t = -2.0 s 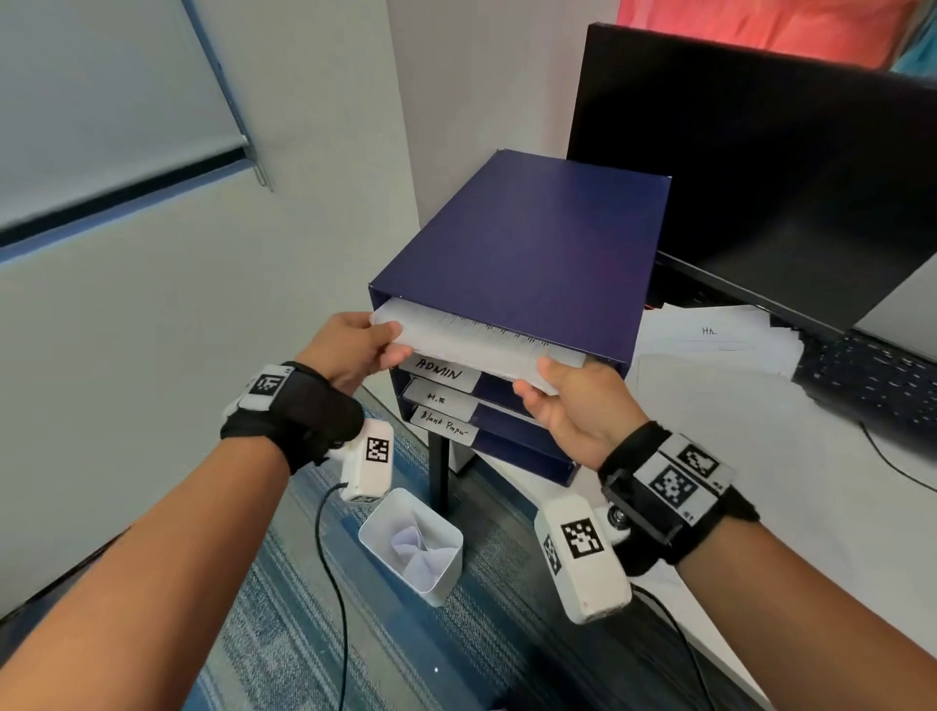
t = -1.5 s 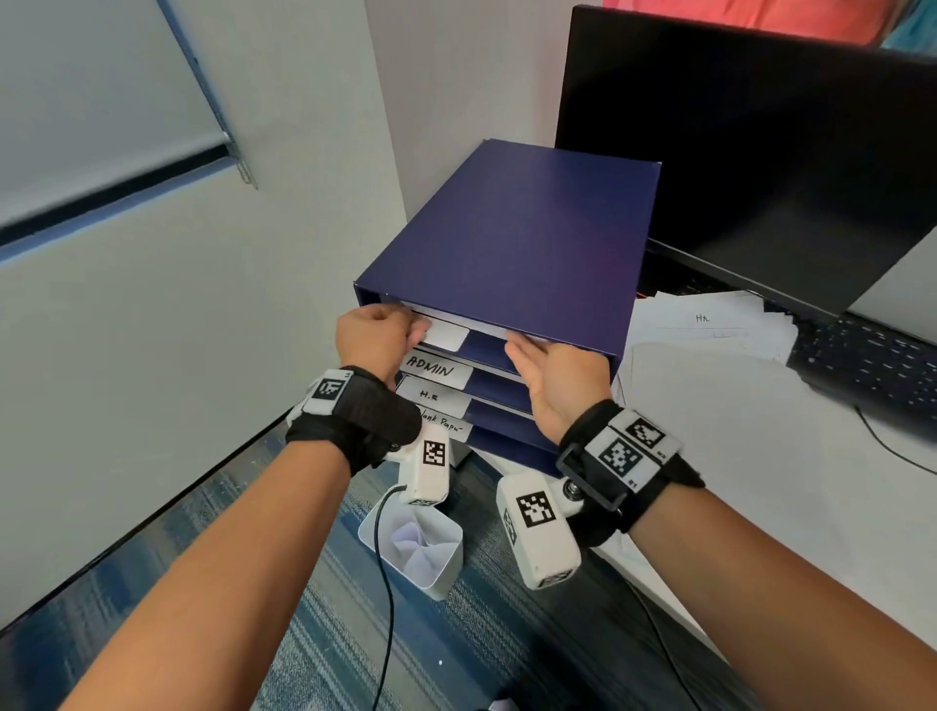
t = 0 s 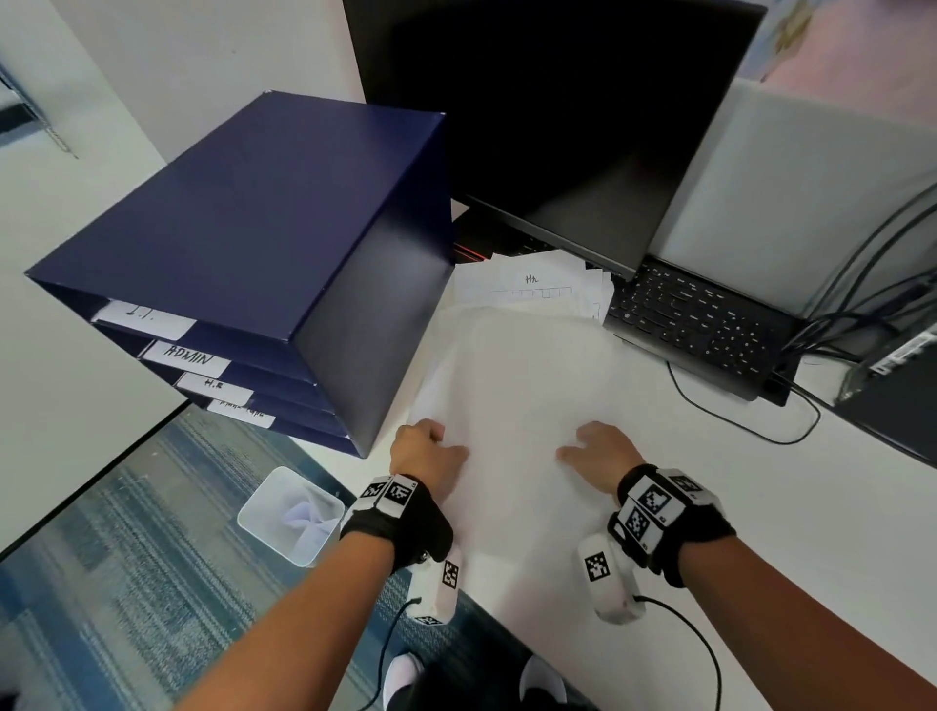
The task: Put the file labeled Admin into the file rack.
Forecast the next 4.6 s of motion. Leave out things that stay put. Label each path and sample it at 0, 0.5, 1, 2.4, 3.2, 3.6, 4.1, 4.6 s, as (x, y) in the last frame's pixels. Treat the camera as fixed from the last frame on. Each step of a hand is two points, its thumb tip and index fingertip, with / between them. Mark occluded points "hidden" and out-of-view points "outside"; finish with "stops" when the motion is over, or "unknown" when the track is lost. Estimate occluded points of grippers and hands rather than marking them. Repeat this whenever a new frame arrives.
stack of blank white paper: (520, 425) (550, 433) (549, 434) (569, 447) (556, 431) (568, 376) (564, 394) (568, 381)
left hand: (461, 449)/(447, 440) (488, 459)/(496, 414) (474, 428)/(471, 405) (499, 454)/(544, 403) (490, 435)/(496, 410) (483, 397)/(481, 371) (467, 352)/(445, 316) (444, 286)/(437, 214)
right hand: (561, 450)/(581, 434) (608, 457)/(604, 452) (605, 448)/(630, 444) (614, 455)/(626, 451) (605, 433)/(619, 436) (640, 367)/(646, 349) (639, 368)/(659, 314) (683, 301)/(700, 232)

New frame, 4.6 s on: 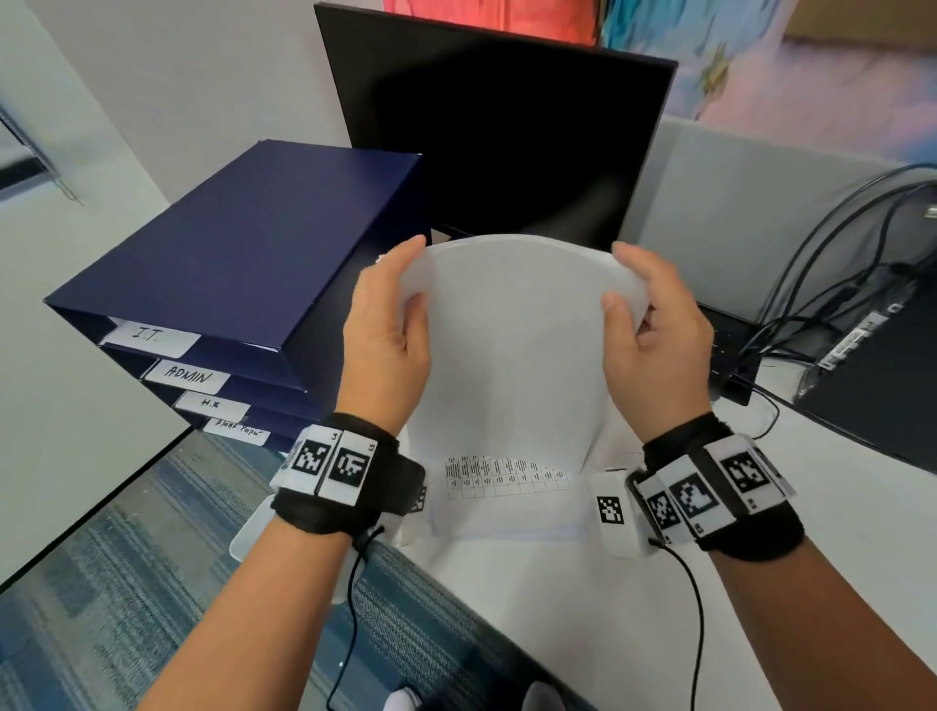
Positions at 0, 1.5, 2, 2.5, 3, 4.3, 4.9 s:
stack of blank white paper: (515, 359) (421, 394) (277, 596) (235, 580) (228, 511) hidden hidden
left hand: (417, 294)/(407, 233) (340, 409)/(331, 384) (202, 583)/(197, 564) (152, 631)/(153, 627) (135, 546)/(152, 532) (226, 460)/(226, 432) (416, 464)/(424, 464)
right hand: (620, 299)/(627, 240) (499, 376)/(495, 357) (345, 532)/(336, 518) (321, 534)/(313, 523) (305, 486)/(299, 481) (313, 449)/(308, 447) (486, 432)/(466, 424)

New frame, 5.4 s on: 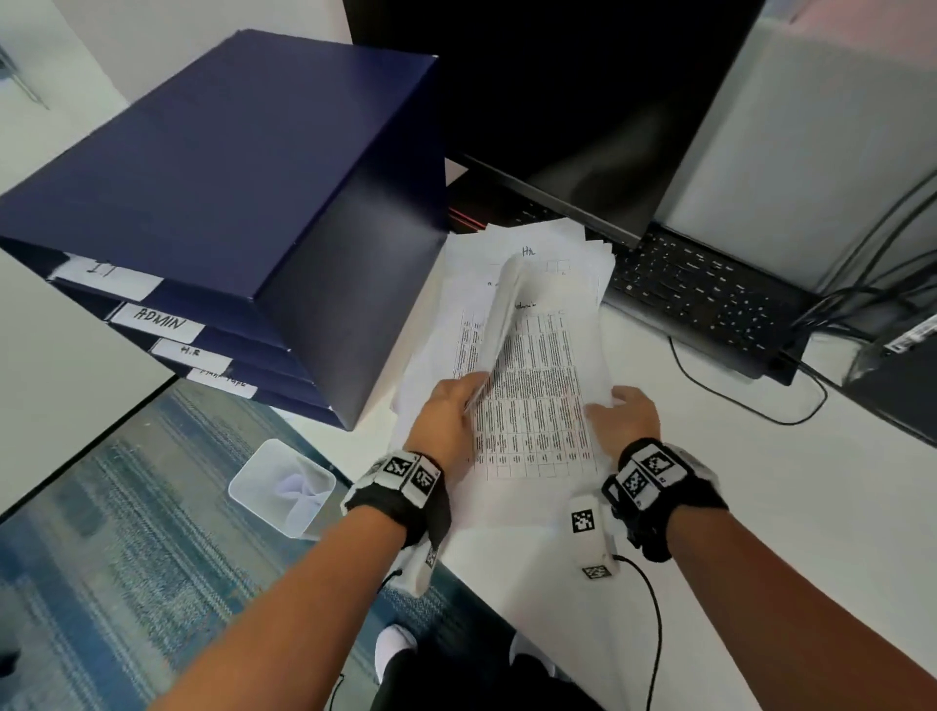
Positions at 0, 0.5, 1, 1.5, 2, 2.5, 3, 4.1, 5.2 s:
stack of papers labeled Admin: (530, 388) (540, 411) (541, 418) (541, 412) (539, 414) (535, 414) (540, 410) (541, 412) (530, 418)
left hand: (453, 419)/(484, 375) (475, 468)/(510, 464) (477, 386)/(449, 355) (483, 400)/(468, 373) (482, 403)/(450, 372) (478, 401)/(452, 386) (481, 417)/(494, 399) (483, 388)/(473, 374) (438, 359)/(442, 384)
right hand: (594, 410)/(612, 392) (622, 420)/(621, 406) (616, 431)/(613, 408) (607, 423)/(611, 411) (609, 422)/(612, 416) stops

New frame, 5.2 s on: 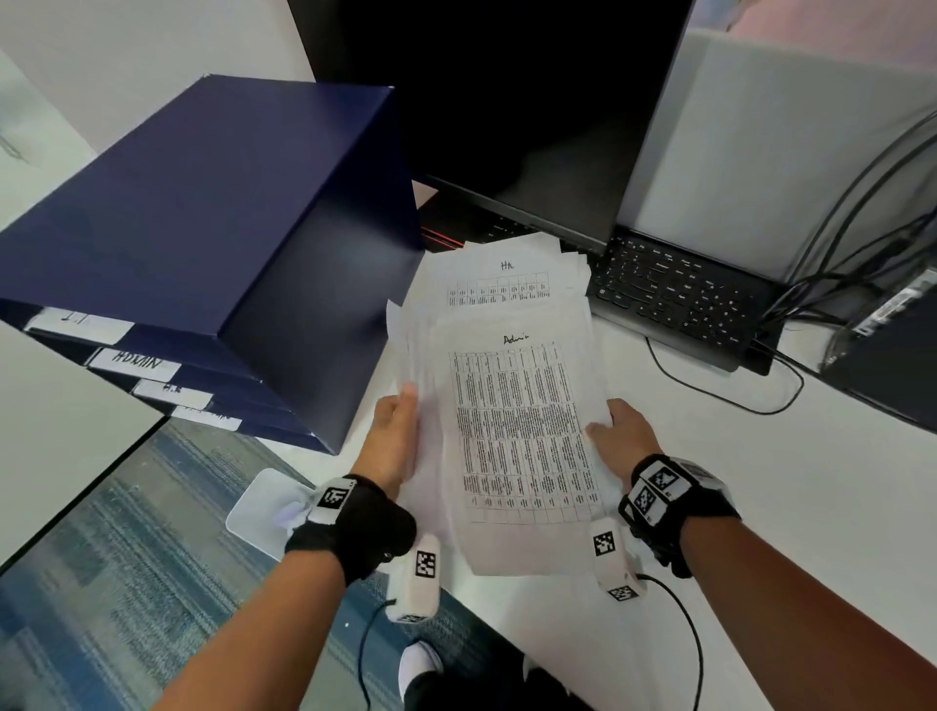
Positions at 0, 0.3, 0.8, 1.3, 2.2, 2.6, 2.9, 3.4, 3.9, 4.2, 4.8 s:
stack of papers labeled Admin: (512, 428) (502, 431) (505, 391) (447, 381) (434, 411) (436, 382) (442, 372) (432, 373) (259, 546) (189, 562) (161, 473)
left hand: (414, 377)/(423, 400) (450, 431)/(429, 448) (427, 433)/(435, 402) (369, 385)/(346, 348) (307, 307)/(312, 314) (332, 332)/(317, 316) (345, 343)/(322, 326) (342, 390)/(336, 358) (178, 533)/(179, 507) (105, 558)/(108, 536) outside/(39, 465)
right hand: (597, 424)/(592, 415) (591, 417)/(583, 405) (570, 385)/(569, 375) (542, 374)/(553, 338) (552, 302)/(535, 280) (537, 336)/(547, 297) (544, 343)/(553, 312) (522, 376)/(531, 346) (326, 505)/(313, 474) (256, 524)/(249, 495) (259, 423)/(299, 408)

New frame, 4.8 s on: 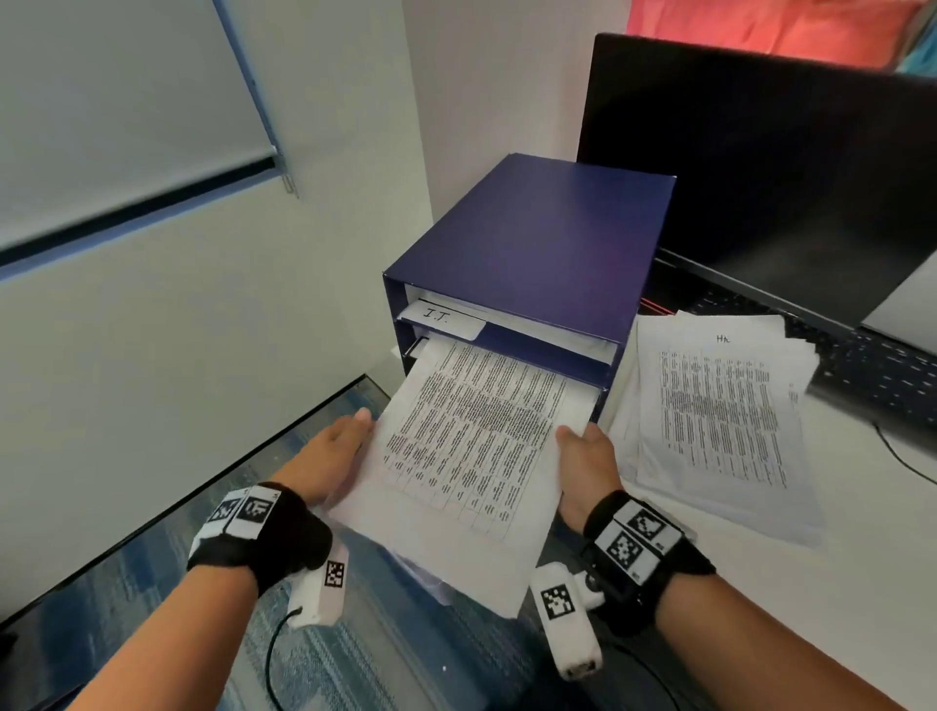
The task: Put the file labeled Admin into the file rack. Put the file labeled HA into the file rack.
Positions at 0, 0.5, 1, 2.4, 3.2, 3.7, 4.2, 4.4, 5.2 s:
stack of papers labeled Admin: (468, 454) (470, 389) (507, 364) hidden hidden hidden hidden hidden hidden
stack of papers labeled HA (HR): (720, 418) (720, 418) (720, 418) (717, 412) (708, 468) (717, 482) (744, 439) (779, 343) (806, 391)
left hand: (371, 409)/(384, 426) (389, 383)/(387, 389) (425, 349)/(428, 340) (665, 431)/(619, 418) (670, 461)/(647, 452) (685, 478)/(661, 437) (725, 428)/(721, 421) (733, 357)/(714, 346) (741, 313)/(714, 284)
right hand: (556, 428)/(564, 425) (516, 421)/(507, 416) (545, 390)/(525, 382) (802, 478)/(799, 491) (809, 514)/(798, 471) (803, 528)/(796, 486) (813, 439)/(800, 419) (869, 380)/(881, 358) outside

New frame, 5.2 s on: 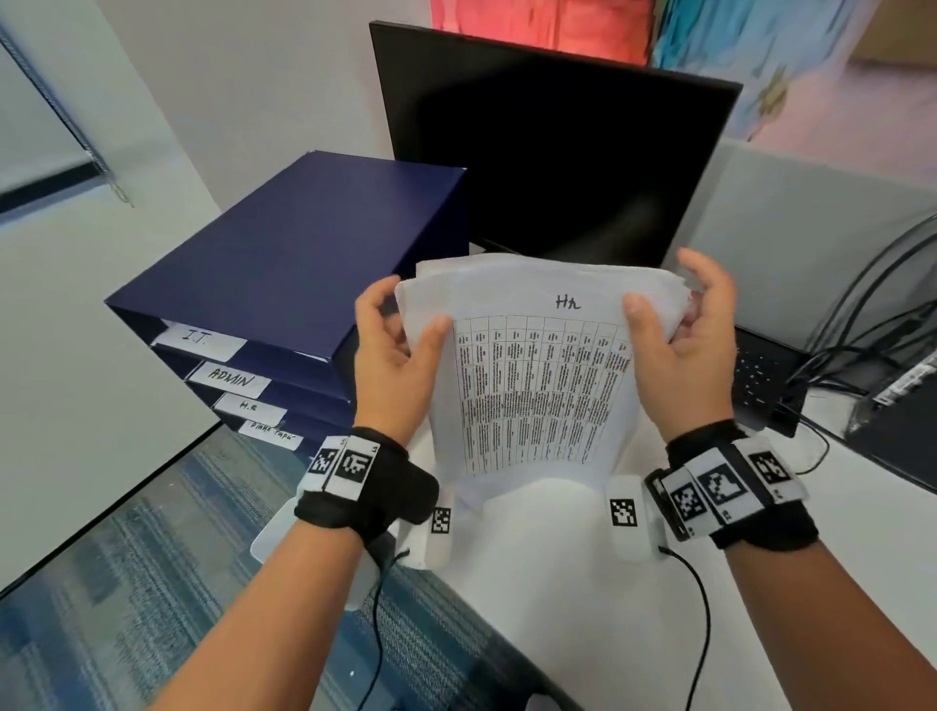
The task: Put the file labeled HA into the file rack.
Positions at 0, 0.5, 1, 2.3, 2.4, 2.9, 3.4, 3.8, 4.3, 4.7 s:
stack of papers labeled HA (HR): (534, 381) (511, 377) (519, 328) (444, 457) (412, 490) (287, 607) (259, 598) (258, 529) (265, 450) (282, 415)
left hand: (442, 315)/(414, 288) (422, 331)/(395, 317) (422, 299)/(412, 289) (398, 460)/(389, 439) (368, 494)/(361, 482) (235, 580)/(230, 595) (181, 570)/(196, 582) (170, 570)/(185, 570) (198, 455)/(203, 453) (224, 398)/(217, 406)
right hand: (636, 294)/(667, 254) (602, 356)/(609, 321) (628, 305)/(626, 294) (514, 399)/(510, 385) (481, 430)/(469, 415) (348, 528)/(336, 508) (333, 529)/(324, 514) (351, 489)/(340, 486) (303, 499)/(302, 492) (325, 430)/(333, 426)

